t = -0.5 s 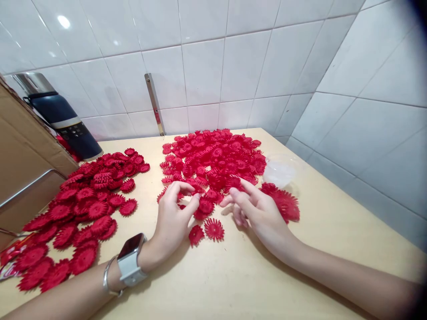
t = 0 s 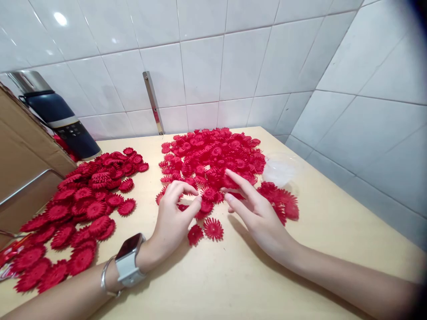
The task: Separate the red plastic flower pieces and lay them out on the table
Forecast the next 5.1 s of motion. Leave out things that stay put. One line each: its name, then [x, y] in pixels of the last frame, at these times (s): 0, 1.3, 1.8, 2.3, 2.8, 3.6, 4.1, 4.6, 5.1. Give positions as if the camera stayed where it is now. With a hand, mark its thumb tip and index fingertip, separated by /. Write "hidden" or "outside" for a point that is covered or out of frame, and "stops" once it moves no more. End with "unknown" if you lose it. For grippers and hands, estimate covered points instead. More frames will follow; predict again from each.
red plastic flower stack: [206, 205] [219, 200] [219, 202] [223, 202] [225, 203] [223, 204] [222, 205] [225, 204] [226, 214]
left hand: [196, 197]/[198, 198] [212, 206]/[210, 225] [215, 211]/[221, 212] [208, 200]/[209, 197] [216, 212]/[219, 203] [217, 215]/[217, 209] [214, 209]/[213, 201] [215, 209]/[218, 199] [225, 225]/[223, 205]
right hand: [227, 193]/[226, 171] [230, 207]/[224, 202] [219, 209]/[222, 214] [221, 203]/[232, 228] [223, 207]/[246, 224] [222, 210]/[245, 228] [225, 202]/[245, 225] [224, 205]/[248, 226] [220, 215]/[232, 231]

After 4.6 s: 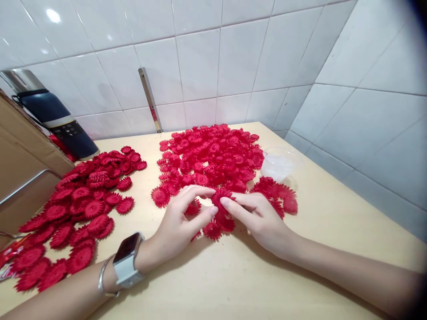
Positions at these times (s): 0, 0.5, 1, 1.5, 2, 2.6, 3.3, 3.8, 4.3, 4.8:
red plastic flower stack: [222, 200] [223, 210] [226, 210] [224, 210] [212, 197] [216, 199] [219, 200] [219, 207] [219, 200] [219, 204]
left hand: [213, 206]/[215, 196] [222, 221]/[220, 201] [224, 224]/[224, 204] [219, 218]/[222, 207] [215, 206]/[213, 189] [210, 204]/[209, 181] [216, 213]/[222, 205] [219, 218]/[222, 215] [215, 210]/[222, 208] [212, 212]/[220, 210]
right hand: [222, 201]/[246, 221] [218, 211]/[229, 227] [218, 206]/[232, 229] [224, 205]/[241, 228] [220, 200]/[231, 207] [225, 206]/[225, 209] [220, 204]/[228, 214] [224, 212]/[229, 227] [223, 208]/[233, 219] [223, 209]/[227, 226]

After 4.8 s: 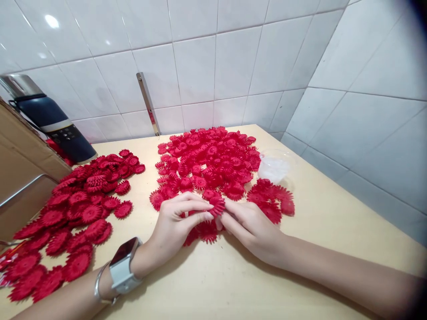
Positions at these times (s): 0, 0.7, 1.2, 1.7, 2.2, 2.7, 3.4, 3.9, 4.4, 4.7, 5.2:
red plastic flower stack: [217, 206] [216, 216] [218, 212] [212, 208] [216, 208] [219, 208] [223, 209] [215, 203] stops
left hand: [211, 215]/[218, 212] [215, 222]/[219, 225] [221, 226]/[224, 220] [205, 204]/[207, 216] [210, 207]/[211, 204] [210, 206]/[213, 207] [218, 220]/[222, 213] [212, 211]/[214, 219] [212, 212]/[214, 219] [209, 209]/[211, 215] [209, 209]/[211, 217]
right hand: [221, 212]/[225, 228] [220, 218]/[235, 231] [222, 216]/[236, 228] [217, 205]/[231, 215] [217, 209]/[229, 225] [217, 209]/[233, 228] [217, 206]/[231, 233] [214, 215]/[228, 227] stops

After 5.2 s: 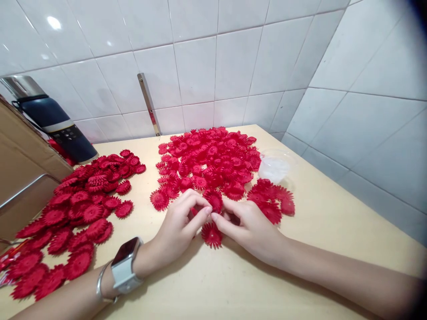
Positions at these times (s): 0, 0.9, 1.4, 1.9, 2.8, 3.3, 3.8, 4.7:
red plastic flower stack: [213, 204] [210, 214] [212, 214] [211, 208] [213, 214] [211, 213] [211, 206] [207, 217]
left hand: [209, 209]/[211, 217] [203, 207]/[206, 213] [208, 206]/[211, 214] [212, 213]/[216, 220] [209, 212]/[213, 220] [197, 205]/[202, 210] [195, 204]/[200, 209] [219, 221]/[196, 224]
right hand: [214, 215]/[230, 225] [217, 214]/[226, 230] [215, 211]/[228, 223] [210, 214]/[227, 227] [221, 216]/[236, 226] [224, 221]/[238, 230] [228, 221]/[243, 234] [220, 223]/[230, 240]

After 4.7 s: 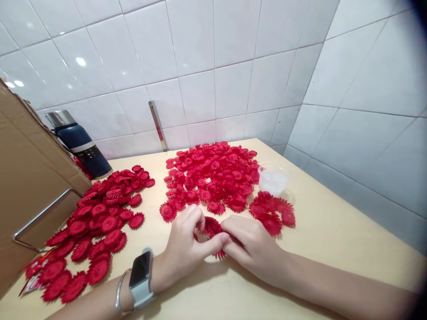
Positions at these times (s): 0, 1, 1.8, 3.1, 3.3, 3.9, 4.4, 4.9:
red plastic flower stack: [211, 228] [219, 230] [217, 229] [221, 220] [216, 214] [216, 215] [217, 215] [204, 222]
thin red plastic flower piece: hidden [219, 211] [270, 205] hidden hidden hidden hidden hidden
left hand: [223, 231]/[203, 234] [214, 224]/[204, 241] [218, 240]/[217, 260] [218, 222]/[215, 214] [213, 219]/[216, 219] [211, 224]/[217, 216] [219, 224]/[219, 222] [203, 208]/[203, 213]
right hand: [223, 233]/[233, 249] [231, 213]/[237, 226] [234, 204]/[243, 218] [224, 215]/[231, 231] [221, 213]/[232, 228] [220, 218]/[220, 224] [221, 222]/[226, 232] [232, 216]/[235, 223]

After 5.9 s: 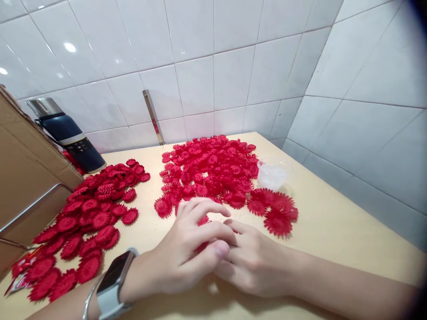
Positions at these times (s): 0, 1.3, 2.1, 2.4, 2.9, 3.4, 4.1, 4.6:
red plastic flower stack: hidden [214, 214] [212, 212] [214, 218] [213, 218] [202, 209] [213, 217] [212, 217]
left hand: [222, 242]/[239, 249] [216, 225]/[214, 199] [218, 223]/[212, 209] [220, 227]/[215, 211] [216, 223]/[216, 224] [198, 209]/[197, 221] [213, 218]/[216, 216] [214, 222]/[217, 218]
right hand: [213, 259]/[211, 268] [219, 222]/[218, 225] [222, 217]/[218, 219] [216, 218]/[218, 224] [215, 221]/[217, 227] [229, 196]/[228, 202] [216, 213]/[216, 220] [214, 216]/[214, 222]

